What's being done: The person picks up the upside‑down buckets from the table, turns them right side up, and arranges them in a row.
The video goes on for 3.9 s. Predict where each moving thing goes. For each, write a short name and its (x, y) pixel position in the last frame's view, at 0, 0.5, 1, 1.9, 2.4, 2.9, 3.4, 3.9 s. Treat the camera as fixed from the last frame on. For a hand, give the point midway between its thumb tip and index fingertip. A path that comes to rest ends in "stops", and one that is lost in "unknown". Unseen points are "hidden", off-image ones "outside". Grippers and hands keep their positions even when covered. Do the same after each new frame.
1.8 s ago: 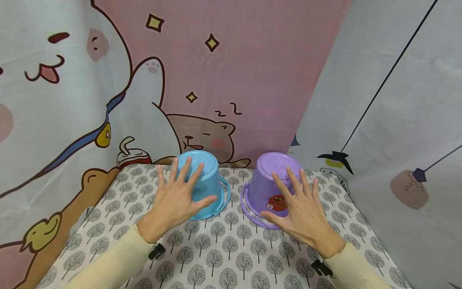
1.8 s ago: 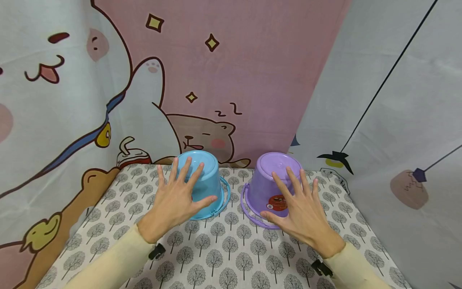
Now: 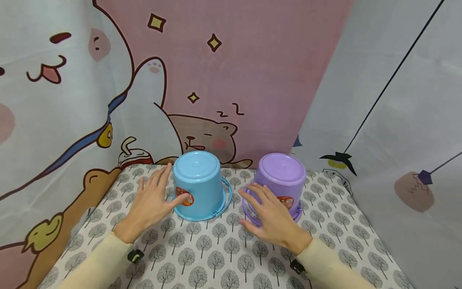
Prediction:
left hand: (183, 179) (178, 184) (177, 190) (180, 196) (184, 198) stops
right hand: (244, 207) (237, 209) (231, 209) (229, 205) (226, 203) stops

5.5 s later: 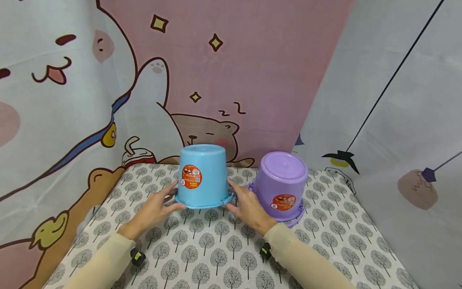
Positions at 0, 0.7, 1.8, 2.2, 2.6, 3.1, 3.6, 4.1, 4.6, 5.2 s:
light blue plastic bucket: (204, 177) (204, 170) (208, 159) (208, 162) (209, 169) (210, 179) (206, 180) stops
left hand: (185, 193) (183, 191) (180, 176) (179, 172) (180, 168) (181, 168) (179, 166) (178, 162) stops
right hand: (231, 193) (230, 197) (238, 183) (241, 181) (243, 176) (245, 169) (242, 166) (239, 166) stops

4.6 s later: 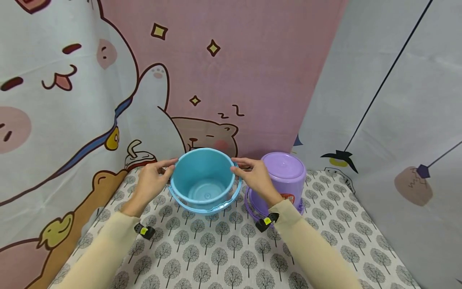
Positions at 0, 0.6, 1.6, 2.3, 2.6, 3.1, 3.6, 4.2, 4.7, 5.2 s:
left hand: (180, 164) (180, 161) (178, 160) (181, 161) (188, 165) (206, 180) (233, 204) (254, 211) (261, 208) (264, 203)
right hand: (236, 164) (236, 164) (233, 164) (238, 169) (241, 175) (252, 188) (267, 202) (283, 211) (299, 215) (306, 211)

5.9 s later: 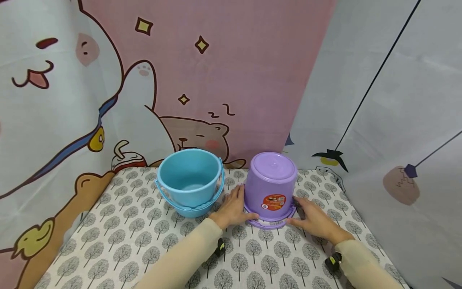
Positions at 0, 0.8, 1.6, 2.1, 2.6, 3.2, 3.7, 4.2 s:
purple plastic bucket: (270, 188) (270, 185) (275, 183) (275, 182) (278, 181) (280, 178) (282, 170) (282, 174)
left hand: (256, 199) (257, 197) (264, 198) (264, 201) (258, 202) (257, 195) (258, 194) (257, 189)
right hand: (294, 208) (294, 204) (305, 200) (310, 208) (314, 206) (318, 203) (320, 198) (322, 194)

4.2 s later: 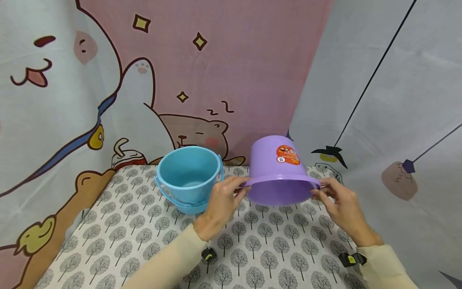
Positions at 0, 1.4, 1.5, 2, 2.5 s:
purple plastic bucket: (280, 171) (280, 190) (280, 191) (283, 189) (283, 188)
left hand: (256, 185) (255, 168) (255, 168) (259, 167) (259, 164)
right hand: (321, 191) (322, 178) (322, 179) (321, 177) (318, 172)

